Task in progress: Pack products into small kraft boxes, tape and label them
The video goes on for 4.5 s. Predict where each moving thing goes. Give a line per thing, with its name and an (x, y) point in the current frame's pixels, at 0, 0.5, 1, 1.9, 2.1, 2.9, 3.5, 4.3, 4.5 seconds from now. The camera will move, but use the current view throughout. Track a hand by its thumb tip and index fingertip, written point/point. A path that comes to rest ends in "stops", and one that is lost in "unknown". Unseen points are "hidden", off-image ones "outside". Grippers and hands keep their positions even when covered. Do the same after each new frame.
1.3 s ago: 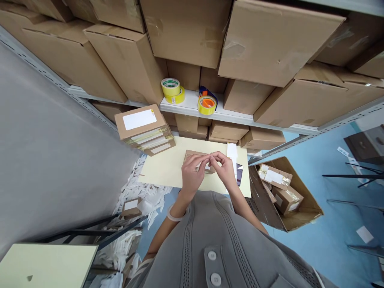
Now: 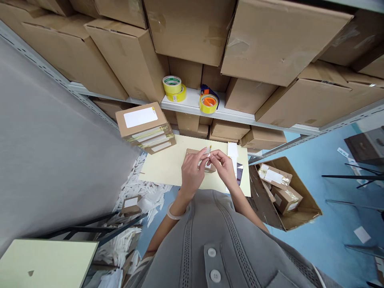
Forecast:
white shipping label: (206, 155) (203, 157) (194, 156) (23, 229) outside outside (123, 149) (205, 151) (205, 151)
label backing paper: (206, 155) (207, 153) (199, 150) (53, 192) (37, 203) (53, 182) hidden hidden hidden
left hand: (207, 159)/(208, 149) (205, 158)/(207, 158) (197, 157)/(198, 157) outside/(16, 256) outside outside (113, 158)/(121, 156) (188, 145)/(191, 146) (193, 152)/(191, 152)
right hand: (211, 156)/(210, 160) (208, 157)/(207, 161) (199, 156)/(198, 160) (78, 175)/(84, 178) (61, 178)/(68, 181) (67, 167)/(53, 163) (147, 170)/(144, 152) (215, 151)/(215, 152) (214, 150)/(214, 152)

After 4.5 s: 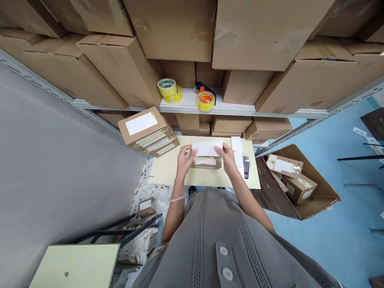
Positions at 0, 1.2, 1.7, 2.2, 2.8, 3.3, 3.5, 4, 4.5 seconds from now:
white shipping label: (207, 148) (205, 156) (205, 156) (204, 156) (205, 156) (205, 157) (205, 157) (205, 157) (181, 145)
small taped kraft box: (206, 160) (206, 160) (206, 160) (206, 160) (206, 160) (205, 159) (205, 159) (206, 158) (185, 147)
left hand: (195, 150)/(194, 151) (197, 155)/(196, 157) (197, 155)/(196, 157) (194, 156)/(193, 151) (196, 159)/(197, 151) (195, 160)/(194, 150) (192, 159)/(186, 151) (191, 159)/(191, 157) (162, 160)/(160, 155)
right hand: (215, 146)/(216, 148) (214, 157)/(215, 152) (214, 157)/(215, 153) (215, 157)/(214, 150) (214, 160)/(214, 151) (214, 160)/(216, 151) (219, 159)/(224, 151) (217, 159)/(217, 156) (200, 141)/(201, 138)

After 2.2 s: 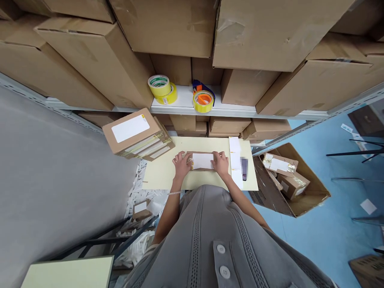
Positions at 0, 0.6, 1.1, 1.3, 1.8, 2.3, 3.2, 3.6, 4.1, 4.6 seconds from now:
white shipping label: (202, 161) (203, 161) (203, 162) (203, 161) (203, 161) (177, 154) (95, 107) (96, 110) (105, 112) (105, 112)
small taped kraft box: (202, 162) (202, 162) (203, 162) (202, 162) (203, 162) (181, 154) (112, 118) (110, 118) (119, 122) (119, 122)
left hand: (191, 161)/(191, 155) (193, 164)/(194, 155) (193, 164)/(191, 154) (189, 164)/(182, 155) (188, 164)/(188, 161) (157, 172)/(154, 165) (60, 137)/(67, 130) (61, 140)/(63, 131) outside unknown
right hand: (214, 161)/(213, 154) (212, 164)/(212, 155) (213, 164)/(214, 154) (218, 163)/(222, 154) (216, 164)/(215, 160) (200, 150)/(200, 144) (133, 102)/(140, 94) (135, 109)/(148, 96) (150, 149)/(154, 123) (152, 197)/(151, 168)

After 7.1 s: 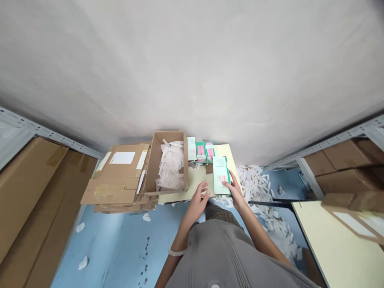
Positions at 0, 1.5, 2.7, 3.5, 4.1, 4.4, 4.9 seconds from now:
green product carton: (221, 175) outside outside outside outside outside outside
left hand: (209, 191)/(208, 183) outside outside outside outside outside outside
right hand: (224, 182)/(229, 171) outside outside outside outside outside outside

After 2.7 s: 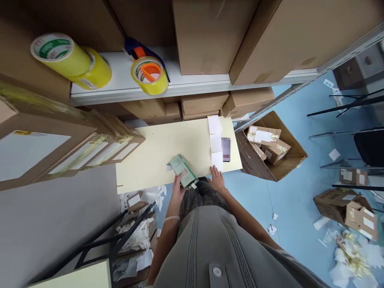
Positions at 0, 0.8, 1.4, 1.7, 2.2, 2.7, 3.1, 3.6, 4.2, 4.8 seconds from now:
green product carton: (183, 170) (185, 171) (197, 172) (198, 178) (191, 190) (184, 193) (189, 196) (192, 190) (194, 192) (194, 203)
white bottle with steel lid: hidden hidden hidden hidden (189, 177) (187, 168) (185, 168) (187, 165) (188, 165) (186, 168)
left hand: (182, 172)/(181, 170) (184, 173)/(182, 170) (193, 170)/(193, 168) (192, 171)/(192, 169) (185, 171)/(189, 171) unknown
right hand: (208, 177)/(209, 167) (220, 157)/(230, 150) (225, 157)/(235, 150) (212, 162)/(210, 156) (192, 187)/(188, 167) (187, 178)/(187, 161) (189, 179)/(188, 158) (192, 174)/(186, 158) (191, 175)/(186, 161) (188, 177)/(186, 162)

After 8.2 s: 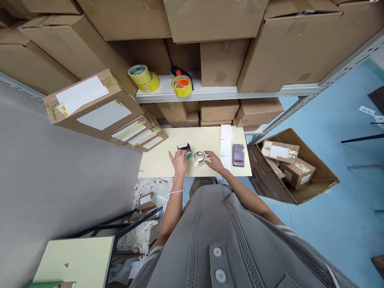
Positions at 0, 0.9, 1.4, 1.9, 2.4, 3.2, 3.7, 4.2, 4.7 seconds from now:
white bottle with steel lid: (199, 158) (203, 153) (203, 154) (196, 150) (196, 152) (187, 153) (197, 151) (199, 153) (191, 139)
left hand: (185, 156)/(189, 154) (194, 159)/(191, 151) (203, 165)/(194, 147) (193, 147)/(184, 135) (192, 156)/(188, 140) (179, 151)/(166, 149) (190, 156)/(175, 140) (188, 156)/(180, 146) (177, 148)/(184, 145)
right hand: (206, 161)/(203, 153) (212, 145)/(212, 148) (214, 145)/(211, 148) (206, 154)/(201, 154) (207, 151)/(204, 168) (206, 159)/(195, 154) (211, 146)/(202, 160) (214, 147)/(214, 164) (214, 146)/(209, 161)

